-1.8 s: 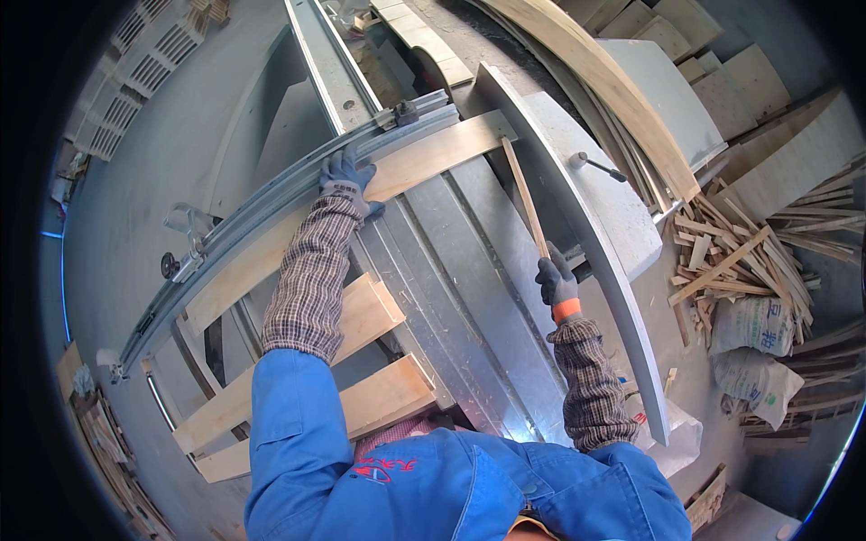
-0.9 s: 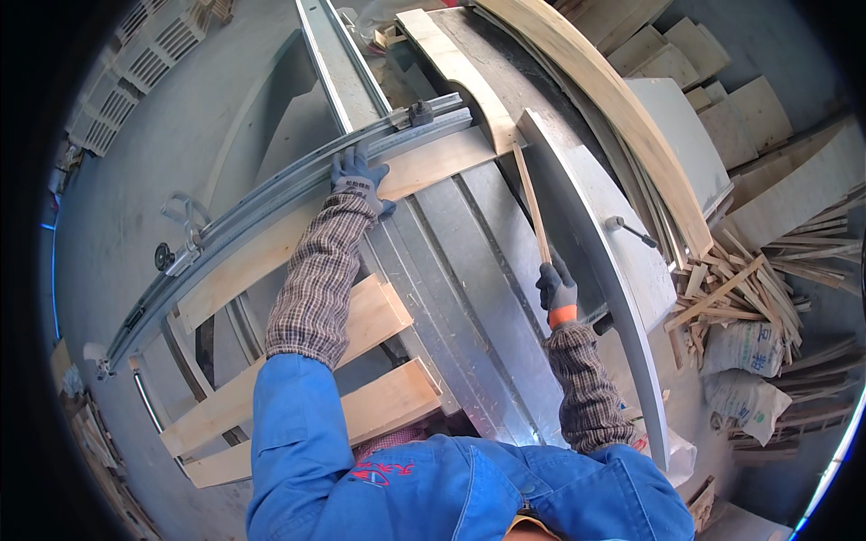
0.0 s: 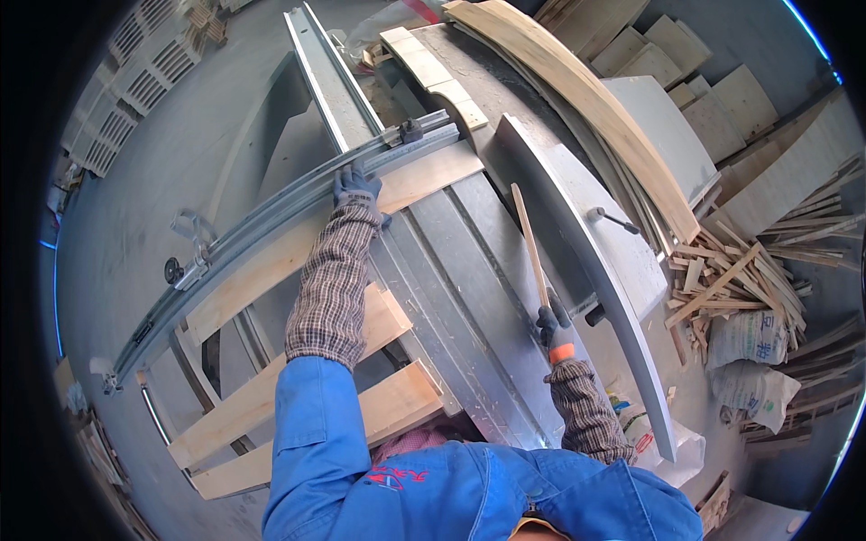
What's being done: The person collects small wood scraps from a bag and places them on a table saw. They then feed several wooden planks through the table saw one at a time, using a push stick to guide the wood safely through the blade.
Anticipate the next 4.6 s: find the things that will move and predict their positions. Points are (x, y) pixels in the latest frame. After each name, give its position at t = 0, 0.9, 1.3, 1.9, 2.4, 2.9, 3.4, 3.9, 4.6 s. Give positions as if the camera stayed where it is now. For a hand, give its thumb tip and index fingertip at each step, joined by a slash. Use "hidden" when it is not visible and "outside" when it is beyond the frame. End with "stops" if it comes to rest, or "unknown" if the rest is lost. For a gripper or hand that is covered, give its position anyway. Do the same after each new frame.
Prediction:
light wooden plank: (330, 226) (328, 226) (341, 217) (358, 226) (349, 219) (340, 213) (342, 213) (341, 233) (336, 232)
wooden push stick: (532, 246) (533, 259) (531, 245) (530, 233) (524, 223) (512, 201) (530, 249) (535, 267) (530, 274)
metal sliding saw table with crosscut fence: (433, 300) (435, 317) (430, 316) (437, 316) (434, 304) (431, 291) (433, 297) (441, 319) (453, 335)
left hand: (384, 221)/(376, 181) (271, 282)/(279, 284) (291, 269)/(300, 269) (354, 255)/(329, 204) unknown
right hand: (542, 309)/(546, 294) (543, 323)/(546, 305) (544, 308)/(548, 290) (544, 294)/(546, 278) (537, 281)/(541, 266) (528, 253)/(530, 240) (542, 310)/(546, 293) (548, 331)/(554, 314) (543, 337)/(547, 318)

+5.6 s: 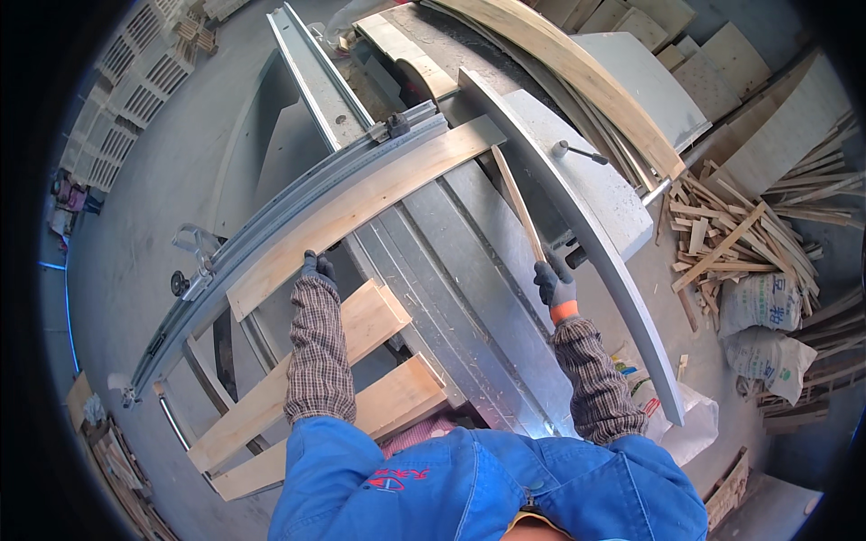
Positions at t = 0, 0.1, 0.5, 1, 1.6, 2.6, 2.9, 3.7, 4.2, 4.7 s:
light wooden plank: (359, 203) (361, 202) (357, 204) (353, 197) (336, 188) (341, 203) (343, 217) (362, 214) (372, 206) (378, 207)
wooden push stick: (520, 203) (522, 202) (517, 198) (508, 189) (491, 164) (516, 220) (522, 228) (528, 230) (522, 213) (528, 211)
metal sliding saw table with crosscut fence: (430, 288) (430, 288) (430, 288) (425, 278) (409, 251) (426, 279) (434, 294) (441, 301) stops
left hand: (307, 248)/(316, 252) (312, 243)/(325, 251) (351, 235)/(323, 193) (348, 223)/(325, 184) (342, 208)/(319, 172) (349, 223)/(325, 185) (302, 265)/(304, 272) (299, 276)/(302, 278) (314, 264)/(320, 267) (345, 256)/(320, 240)
right hand: (538, 264)/(542, 248) (538, 261)/(543, 245) (537, 255)/(540, 240) (527, 244)/(531, 231) (509, 213)/(514, 201) (534, 281)/(541, 262) (541, 292)/(545, 276) (546, 291)/(551, 273) (540, 269)/(544, 252) (545, 269)/(549, 254)

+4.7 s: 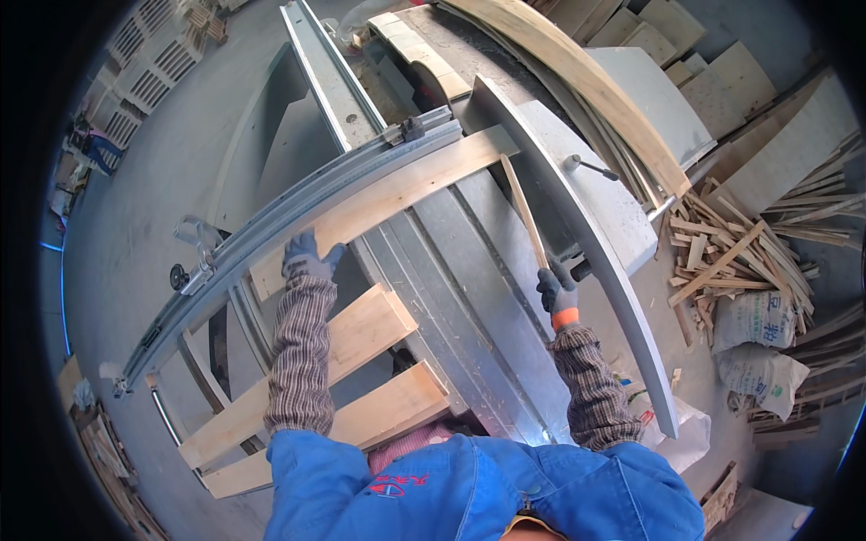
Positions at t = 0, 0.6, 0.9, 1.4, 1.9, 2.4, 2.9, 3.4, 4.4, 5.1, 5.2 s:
light wooden plank: (376, 200) (372, 191) (362, 181) (344, 173) (348, 187) (358, 210) (391, 195) (398, 195) (376, 171) (354, 165) (356, 167)
wooden push stick: (526, 212) (514, 201) (503, 187) (486, 159) (508, 210) (525, 235) (534, 243) (533, 217) (505, 182) (496, 181) (503, 192)
metal sliding saw table with crosscut fence: (437, 295) (428, 286) (418, 269) (408, 250) (421, 271) (435, 300) (443, 302) (443, 302) (420, 270) (409, 255) (411, 258)
left hand: (341, 248)/(317, 231) (351, 228)/(321, 183) (344, 214)/(316, 171) (337, 196)/(312, 158) (347, 213)/(319, 169) (308, 262)/(308, 270) (313, 257)/(320, 257) (346, 242)/(321, 232) (347, 211)/(321, 166) (340, 195)/(315, 153) (343, 198)/(317, 155)
right hand: (540, 271)/(545, 256) (527, 261)/(532, 247) (517, 243)/(524, 229) (502, 210)/(507, 199) (525, 271)/(530, 255) (542, 300)/(547, 283) (550, 303)/(554, 285) (546, 272)/(549, 256) (518, 237)/(523, 224) (512, 239)/(516, 227) (518, 252)/(523, 240)

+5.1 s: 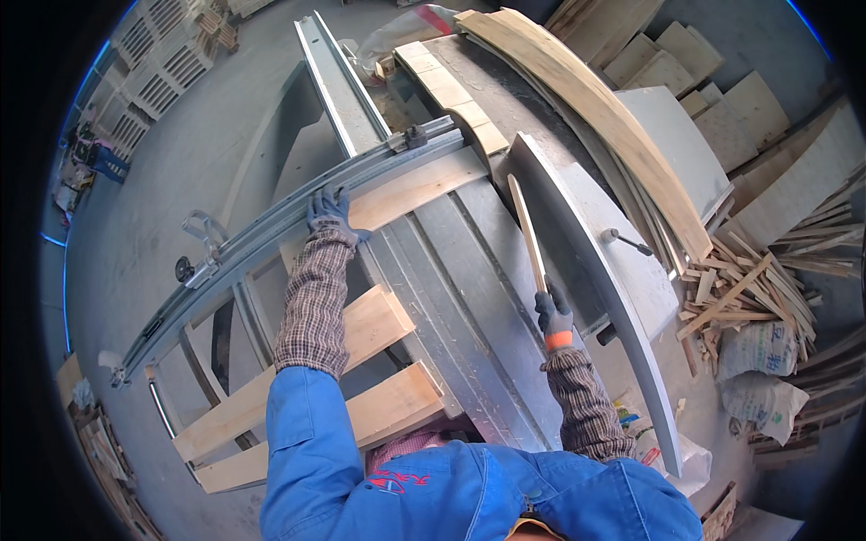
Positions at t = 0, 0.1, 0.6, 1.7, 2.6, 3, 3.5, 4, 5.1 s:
light wooden plank: (383, 203) (384, 206) (398, 236) (445, 240) (422, 205) (400, 196) (407, 210) (418, 234) (462, 229)
wooden push stick: (528, 233) (533, 244) (545, 282) (555, 278) (531, 237) (516, 203) (540, 260) (552, 294) (560, 273)
metal sliding saw table with crosscut fence: (436, 300) (438, 304) (456, 336) (469, 355) (446, 316) (437, 300) (447, 317) (459, 343) (468, 350)
left hand: (368, 234)/(342, 187) (370, 238)/(344, 189) (372, 265)/(343, 225) (405, 284)/(374, 239) (386, 242)/(360, 197) (380, 227)/(354, 182) (389, 242)/(361, 194) (379, 284)/(335, 264) (405, 286)/(382, 250)
right hand: (539, 294)/(543, 279) (543, 307)/(548, 292) (556, 343)/(563, 324) (565, 334)/(568, 317) (542, 295)/(547, 281) (533, 260)/(536, 246) (552, 322)/(557, 305) (566, 355)/(571, 337) (572, 330)/(573, 313)

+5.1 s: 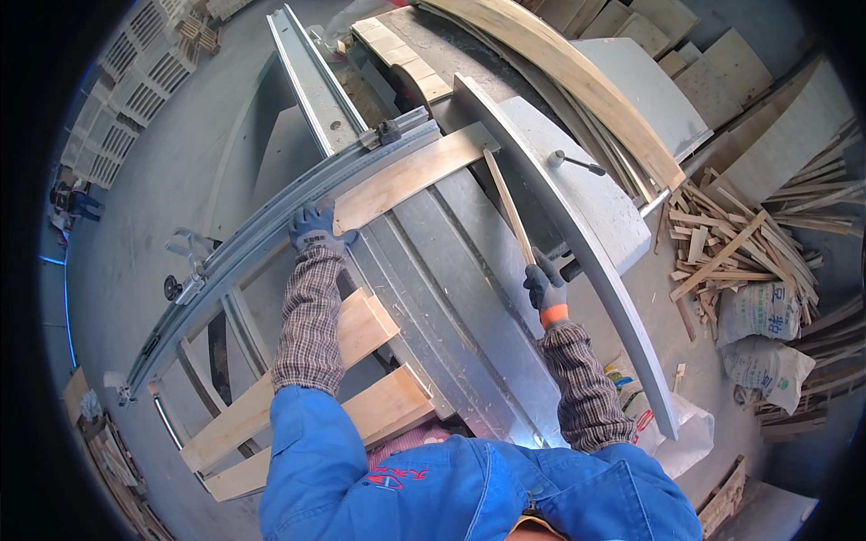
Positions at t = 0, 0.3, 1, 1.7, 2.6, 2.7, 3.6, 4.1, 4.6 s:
light wooden plank: (406, 176) (404, 172) (383, 149) (365, 151) (390, 181) (392, 182) (424, 163) (428, 162) (420, 150)
wooden push stick: (510, 207) (509, 202) (482, 172) (475, 177) (509, 233) (513, 234) (509, 221) (511, 207) (500, 192)
metal sliding saw table with crosscut fence: (419, 298) (419, 292) (392, 259) (386, 251) (419, 296) (421, 297) (421, 297) (422, 290) (411, 274)
left hand: (353, 235)/(330, 203) (354, 229)/(331, 191) (337, 198)/(322, 157) (333, 190)/(319, 151) (356, 230)/(354, 207) (358, 230)/(355, 209) (386, 212)/(385, 194) (390, 204)/(374, 174) (382, 191)/(371, 169)
right hand: (530, 267)/(532, 252) (529, 261)/(531, 247) (500, 228)/(505, 215) (494, 234)/(500, 221) (529, 299)/(535, 279) (531, 299)/(537, 279) (528, 284)/(533, 265) (529, 267)/(536, 249) (523, 249)/(527, 232)

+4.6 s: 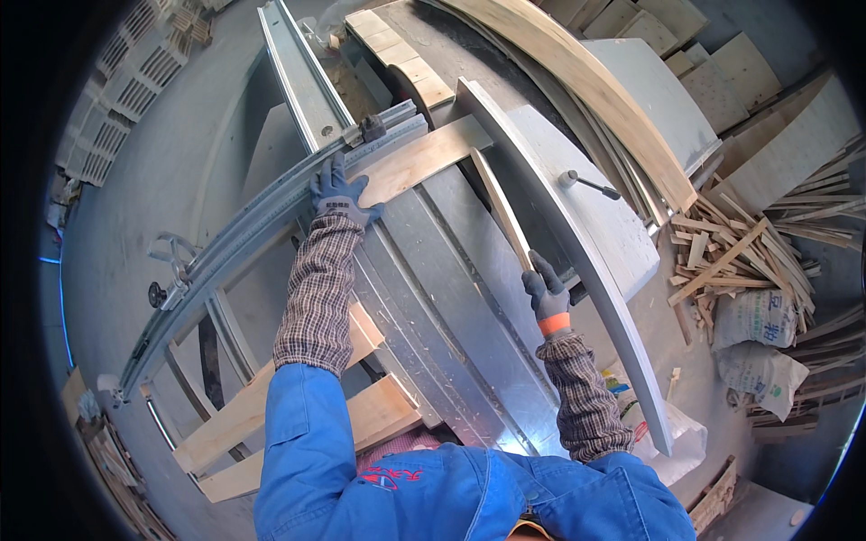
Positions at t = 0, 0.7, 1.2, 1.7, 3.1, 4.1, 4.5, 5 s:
light wooden plank: (415, 161) (378, 147) (381, 153) (396, 179) (445, 166) (424, 146) (402, 147) (401, 152)
wooden push stick: (503, 210) (472, 168) (490, 204) (512, 249) (515, 230) (492, 197) (476, 176) (505, 218)
metal sliding saw table with crosscut fence: (407, 300) (382, 268) (387, 275) (412, 306) (424, 312) (404, 286) (395, 271) (393, 279)
left hand: (374, 206)/(362, 181) (361, 180)/(349, 157) (362, 185)/(349, 158) (373, 220)/(350, 193) (414, 207)/(396, 188) (399, 184)/(385, 169) (394, 175)/(380, 160) (378, 175)/(374, 169)
right hand: (527, 272)/(531, 253) (497, 226)/(501, 209) (510, 273)/(515, 255) (533, 320)/(538, 299) (537, 296)/(538, 277) (516, 260)/(520, 244) (500, 236)/(503, 221) (525, 287)/(529, 269)

